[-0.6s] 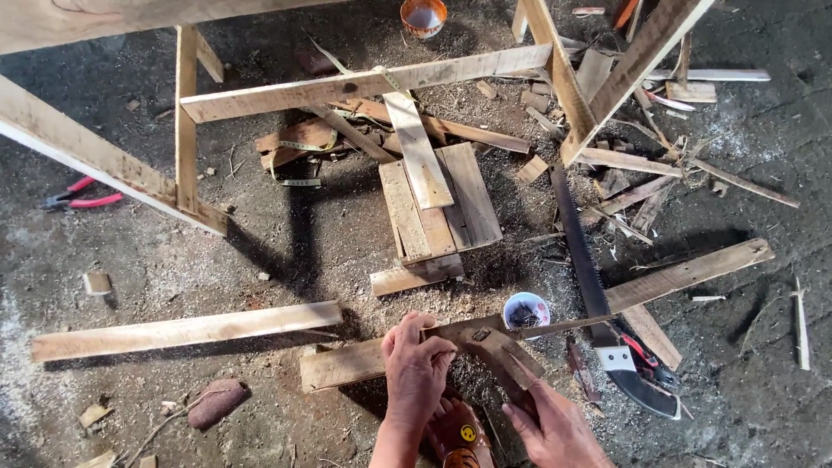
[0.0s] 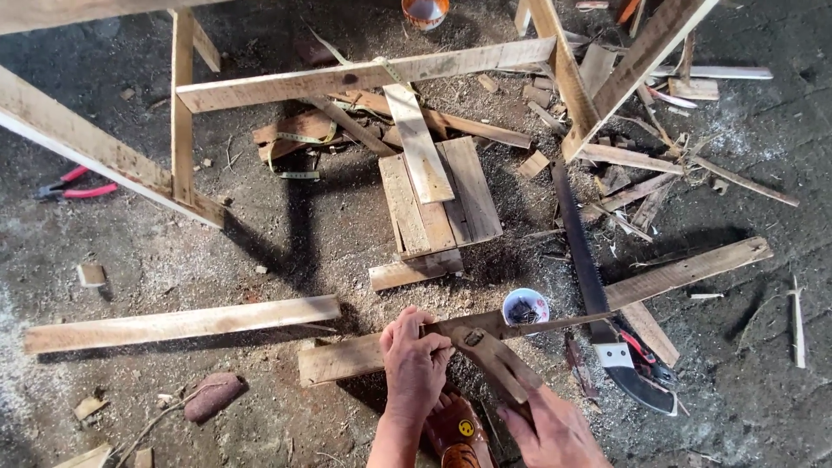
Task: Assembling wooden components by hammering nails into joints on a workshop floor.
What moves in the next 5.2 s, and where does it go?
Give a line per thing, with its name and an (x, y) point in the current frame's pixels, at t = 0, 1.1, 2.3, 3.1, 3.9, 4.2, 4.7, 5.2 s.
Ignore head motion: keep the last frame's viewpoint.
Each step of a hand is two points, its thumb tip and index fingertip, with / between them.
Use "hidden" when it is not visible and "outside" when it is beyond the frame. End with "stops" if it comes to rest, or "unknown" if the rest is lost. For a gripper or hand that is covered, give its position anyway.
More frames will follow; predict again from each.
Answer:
wooden-handled hammer: (498, 363) (502, 363) (484, 362) (488, 363) (517, 362) (519, 367) (491, 364) (495, 364)
left hand: (454, 348)/(449, 347) (453, 351)/(448, 349) (452, 350)/(445, 349) (453, 352)/(447, 348) (449, 358)/(441, 318) stops
right hand: (502, 407)/(500, 350) (508, 406)/(496, 353) (495, 410)/(488, 373) (503, 405)/(498, 358) (518, 409)/(523, 352) (515, 418)/(522, 364) (501, 408)/(501, 353) (502, 408)/(494, 351)

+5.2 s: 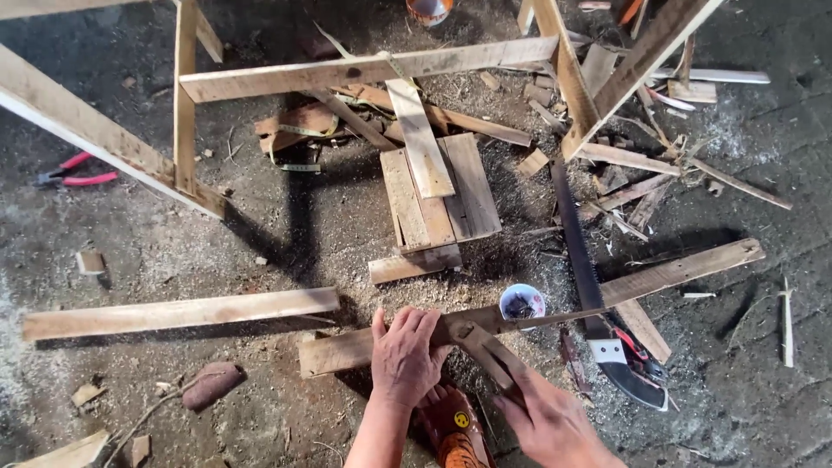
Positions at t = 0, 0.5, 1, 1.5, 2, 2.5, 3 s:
right hand: (498, 398)/(491, 342) (514, 396)/(513, 346) (503, 396)/(507, 352) (500, 402)/(501, 360) (503, 407)/(504, 359) (501, 400)/(496, 345) (509, 401)/(507, 362)

